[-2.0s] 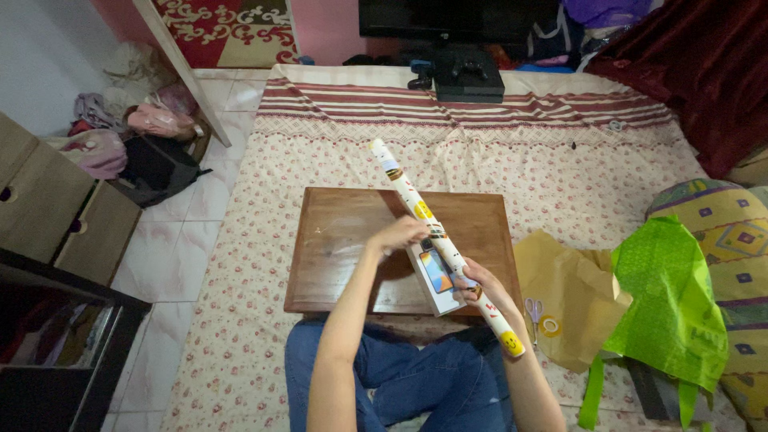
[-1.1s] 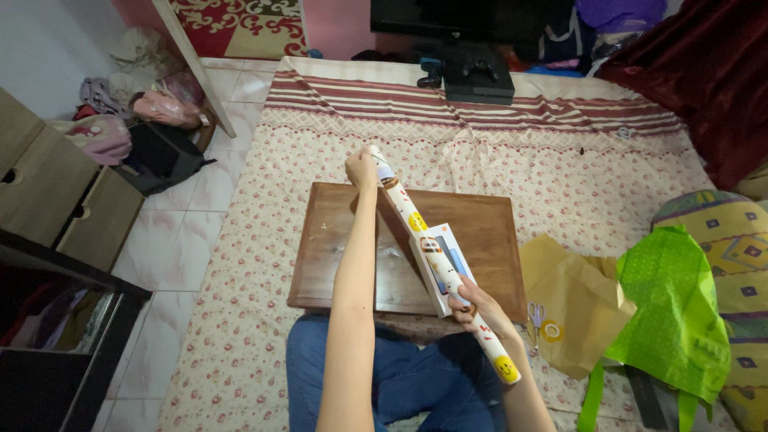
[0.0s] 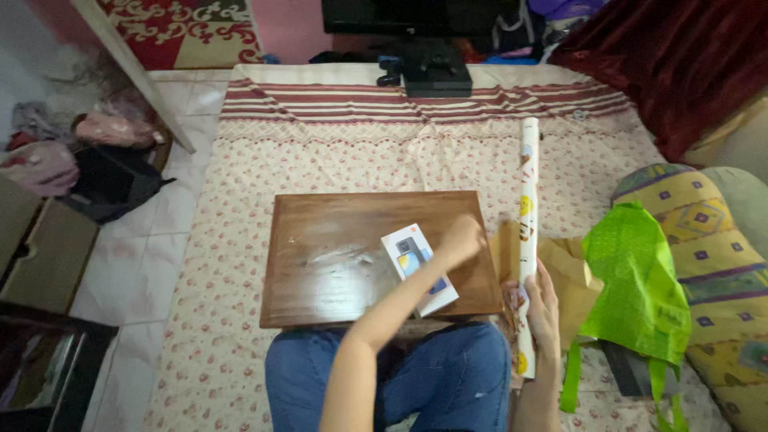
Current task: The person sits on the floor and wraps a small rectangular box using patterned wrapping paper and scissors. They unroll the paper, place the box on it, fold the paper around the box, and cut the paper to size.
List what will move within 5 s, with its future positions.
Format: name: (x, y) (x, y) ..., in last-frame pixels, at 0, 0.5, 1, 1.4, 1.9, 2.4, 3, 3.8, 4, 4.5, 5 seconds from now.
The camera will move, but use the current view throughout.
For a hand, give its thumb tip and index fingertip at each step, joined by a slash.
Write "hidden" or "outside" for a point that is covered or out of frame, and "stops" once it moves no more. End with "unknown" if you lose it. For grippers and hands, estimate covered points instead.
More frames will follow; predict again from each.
white retro-music wrapping paper: (528, 246) (561, 252) (499, 248) (438, 233) (413, 255) (404, 264) (403, 263) (412, 261) (413, 260) (415, 262) (424, 263)
pink animal-print wrapping paper: hidden hidden hidden hidden hidden hidden hidden hidden hidden (365, 315) (356, 267)
left hand: (482, 241)/(473, 242) (539, 286)/(532, 277) (489, 262)/(495, 250) (432, 277)/(398, 237) (369, 282)/(360, 250) (337, 298)/(329, 281) (336, 304)/(323, 302) (348, 304)/(336, 303) (347, 303)/(336, 305) (356, 309)/(342, 308) (353, 315)/(341, 307)
right hand: (528, 277)/(532, 256) (537, 300)/(564, 285) (489, 296)/(486, 286) (452, 284)/(450, 288) (461, 278)/(458, 276) (467, 281)/(464, 276) (451, 313)/(464, 277) (357, 328)/(356, 306) (362, 325)/(362, 302) (369, 305)/(366, 295) (420, 287)/(422, 268)

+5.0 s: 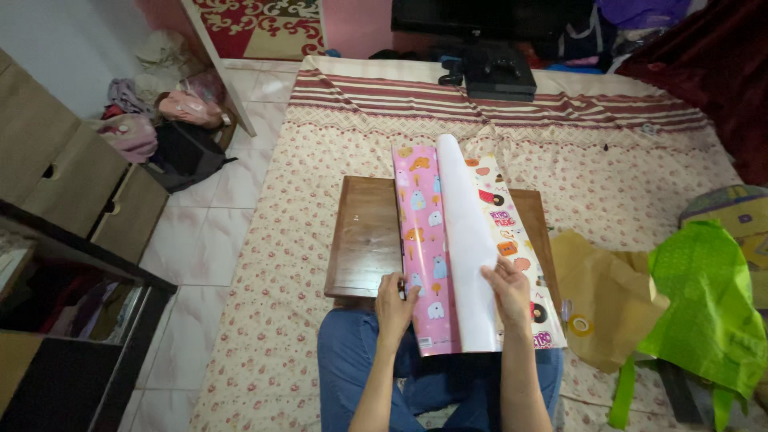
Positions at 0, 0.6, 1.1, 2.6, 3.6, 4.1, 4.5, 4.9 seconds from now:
white retro-music wrapping paper: (492, 250) (497, 248) (565, 215) (508, 201) (529, 208) (497, 270) (480, 258) (405, 240)
pink animal-print wrapping paper: (424, 246) (455, 227) (492, 260) (512, 269) (553, 284) (702, 277) (752, 309) (732, 332)
left hand: (417, 290)/(406, 281) (485, 306)/(452, 252) (548, 250)/(562, 211) (572, 239)/(594, 226) (500, 203)/(483, 205) (429, 207)/(410, 183) (391, 181)/(382, 171) (300, 198)/(290, 189)
right hand: (486, 271)/(489, 254) (510, 320)/(513, 306) (495, 354)/(531, 345) (579, 331)/(602, 309) (643, 341)/(639, 338) (749, 395)/(757, 378) (720, 375)/(721, 371) (572, 315)/(608, 311)

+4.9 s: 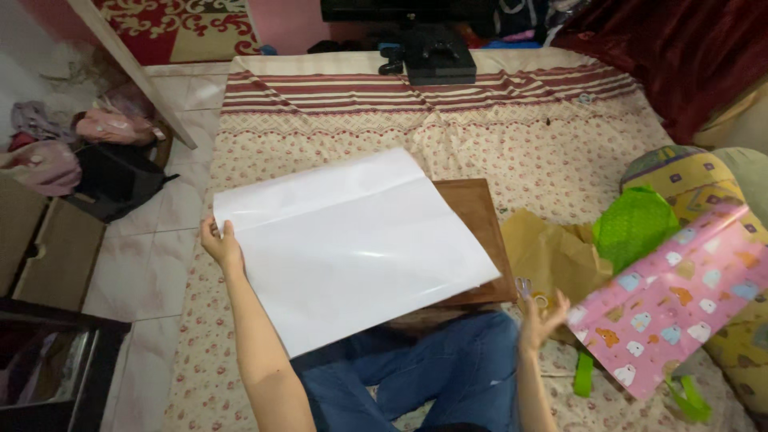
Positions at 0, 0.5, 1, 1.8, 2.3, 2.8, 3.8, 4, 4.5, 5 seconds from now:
white retro-music wrapping paper: (350, 246) (347, 251) (364, 245) (400, 236) stops
white smartphone box: hidden hidden (544, 262) (378, 253) (359, 252) (357, 254) (357, 261) stops
left hand: (229, 217)/(216, 209) (292, 232)/(269, 213) (394, 251)/(381, 224) (371, 303)/(343, 271) (347, 280)/(336, 265) (358, 293)/(347, 276) (336, 306)/(312, 285) (337, 309)/(312, 287) (324, 318)/(301, 300) (299, 301)/(295, 284)
right hand: (523, 296)/(555, 287) (439, 278)/(495, 240) (538, 283)/(610, 310) (373, 286)/(401, 260) (360, 305)/(369, 277) (358, 305)/(375, 262) (387, 285)/(397, 241) (401, 295)/(414, 250) (424, 321)/(425, 269) (439, 308)/(420, 282)

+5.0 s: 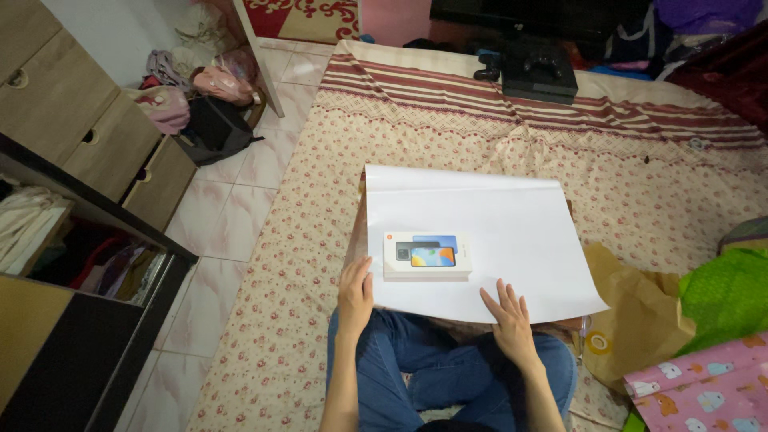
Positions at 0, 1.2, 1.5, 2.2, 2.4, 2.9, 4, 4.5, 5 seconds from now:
white retro-music wrapping paper: (475, 244) (480, 251) (480, 249) (504, 257) (504, 246) (481, 229) (490, 243) (487, 238) (484, 248)
white smartphone box: (426, 254) (426, 254) (426, 258) (354, 203) (328, 198) (361, 201) (605, 269) (608, 294) (600, 290)
left hand: (369, 275)/(369, 259) (366, 263)/(355, 229) (385, 297)/(383, 243) (350, 243)/(324, 196) (331, 231)/(296, 194) (362, 236)/(328, 195) (467, 260)/(449, 228) (452, 266)/(437, 236) (454, 266)/(438, 237)
right hand: (497, 321)/(484, 289) (484, 331)/(476, 313) (487, 332)/(477, 319) (517, 327)/(506, 318) (536, 259)/(525, 257) (533, 219)/(538, 213) (635, 281)/(633, 273) (612, 297)/(638, 304) (538, 280)/(556, 263)

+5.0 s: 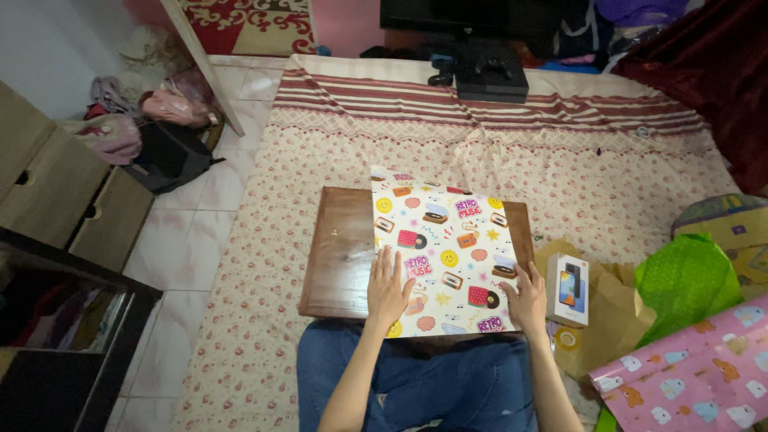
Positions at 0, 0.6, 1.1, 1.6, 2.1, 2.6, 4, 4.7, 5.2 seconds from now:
white retro-music wrapping paper: (444, 257) (452, 262) (445, 266) (449, 266) (449, 263) (452, 289) (464, 258) stops
left hand: (415, 279)/(397, 251) (412, 295)/(397, 265) (381, 294)/(373, 274) (384, 298)/(375, 274) (381, 297)/(374, 275) (386, 290)/(376, 273) (399, 234)/(386, 213) (389, 223)/(394, 211) (395, 228)/(396, 214)
right hand: (501, 283)/(517, 264) (402, 272)/(398, 253) (377, 279)/(373, 258) (380, 248)/(379, 226) (374, 212)/(378, 194) (377, 254)/(376, 234) (408, 219)/(412, 196) (404, 238)/(394, 222) (409, 273)/(393, 252)

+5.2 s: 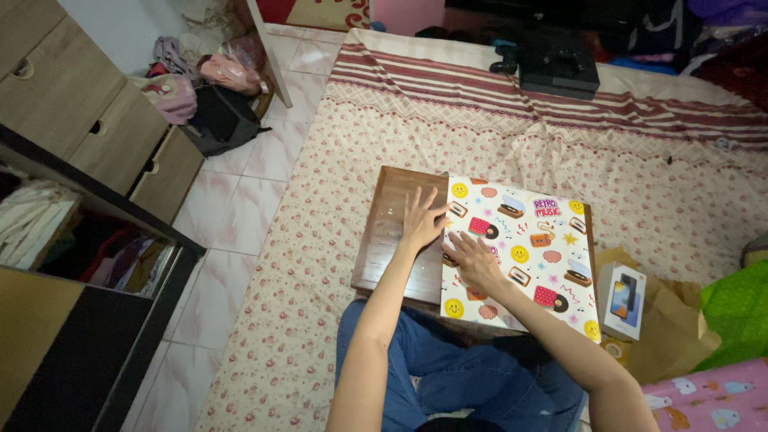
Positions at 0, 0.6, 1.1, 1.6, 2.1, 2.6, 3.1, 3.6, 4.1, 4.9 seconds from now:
white retro-music wrapping paper: (518, 253) (509, 249) (510, 250) (509, 264) (503, 260) (510, 266) (515, 265) (505, 262) stops
lilac-handled scissors: hidden hidden (600, 353) (600, 353) (600, 353) (600, 353) (619, 390) (587, 379) (574, 378) (616, 347)
left hand: (449, 220)/(451, 206) (448, 218)/(452, 201) (448, 220)/(455, 203) (449, 256)/(446, 234) (456, 308)/(455, 282) (446, 324)/(458, 305) (434, 318)/(439, 307) (443, 312)/(424, 307) (435, 311)/(421, 305) (436, 311)/(421, 306)
right hand: (458, 267)/(444, 243) (453, 251)/(437, 234) (440, 309)/(429, 286) (606, 381)/(604, 375) (593, 357)/(602, 355) (587, 357)/(584, 361) (656, 369)/(654, 374) (583, 339)/(593, 349) (580, 337)/(595, 347) (599, 293)/(600, 289)

